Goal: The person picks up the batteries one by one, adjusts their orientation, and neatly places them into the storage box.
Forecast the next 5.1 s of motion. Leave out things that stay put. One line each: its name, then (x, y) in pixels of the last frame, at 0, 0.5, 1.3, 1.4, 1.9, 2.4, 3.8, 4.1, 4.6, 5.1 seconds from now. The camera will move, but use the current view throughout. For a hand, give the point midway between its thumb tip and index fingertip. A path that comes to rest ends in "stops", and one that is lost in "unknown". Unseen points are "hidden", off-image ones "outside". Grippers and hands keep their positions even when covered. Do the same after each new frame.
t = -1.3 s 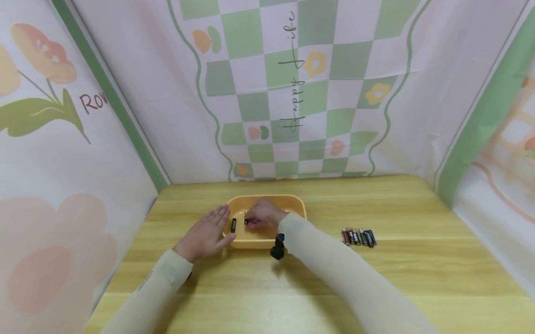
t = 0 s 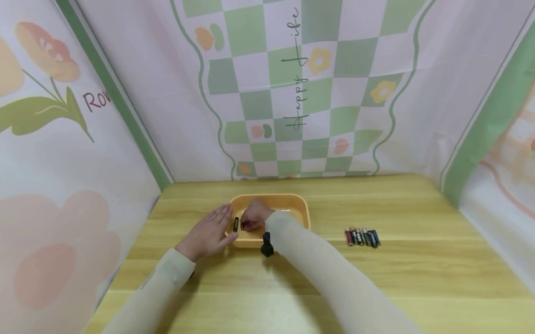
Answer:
right hand: (252, 221) (250, 222) (254, 222) (255, 222) (259, 218) (261, 215) (291, 203) (299, 205) (313, 206) (326, 210)

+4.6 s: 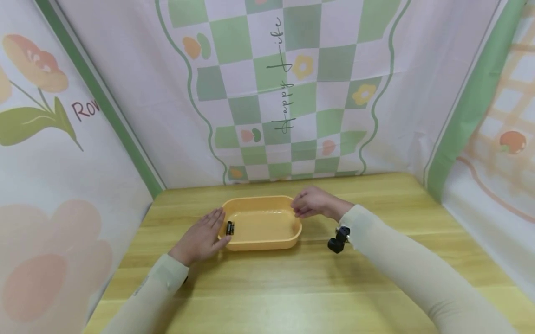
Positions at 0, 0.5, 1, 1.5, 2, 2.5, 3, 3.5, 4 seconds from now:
right hand: (303, 206) (316, 209) (329, 206) (345, 202) (358, 203) (368, 210) (371, 220) (374, 226) (374, 230)

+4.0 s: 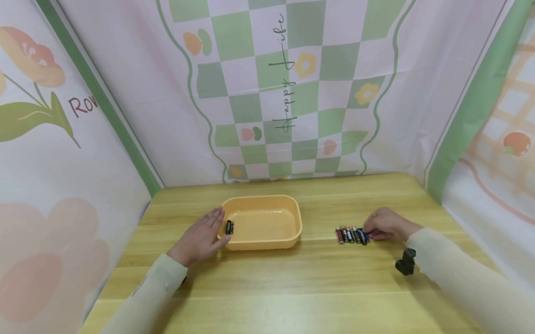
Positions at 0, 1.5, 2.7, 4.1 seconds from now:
blue battery: (367, 235) (371, 230) (356, 213) (327, 208)
right hand: (375, 230) (378, 226) (363, 210) (335, 204)

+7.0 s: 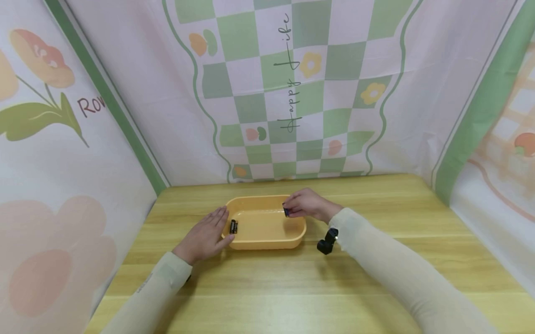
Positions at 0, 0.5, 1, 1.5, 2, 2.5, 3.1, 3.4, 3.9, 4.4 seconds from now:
blue battery: (287, 211) (280, 214) (273, 213) (265, 215) (261, 216) (255, 218) (249, 220) (247, 221) (245, 224) (242, 226)
right hand: (295, 206) (288, 209) (281, 210) (273, 211) (269, 212) (264, 214) (258, 215) (255, 217) (254, 219) (251, 222)

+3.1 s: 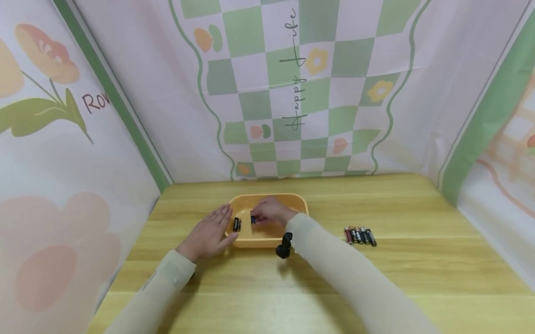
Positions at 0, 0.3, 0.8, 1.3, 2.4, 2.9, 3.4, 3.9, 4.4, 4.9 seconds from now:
blue battery: (253, 218) (251, 219) (249, 222) (246, 224) stops
right hand: (261, 214) (259, 215) (257, 217) (255, 221) (254, 221) (256, 220) (256, 221) (259, 221) (263, 222) (269, 224)

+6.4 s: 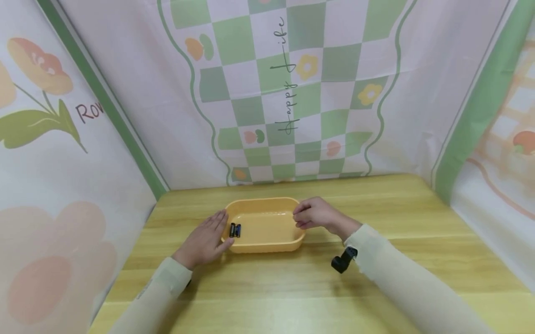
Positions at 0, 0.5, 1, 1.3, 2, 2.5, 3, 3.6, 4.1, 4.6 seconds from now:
right hand: (305, 217) (321, 216) (336, 217) (345, 218) (361, 223) (372, 227) (376, 230) stops

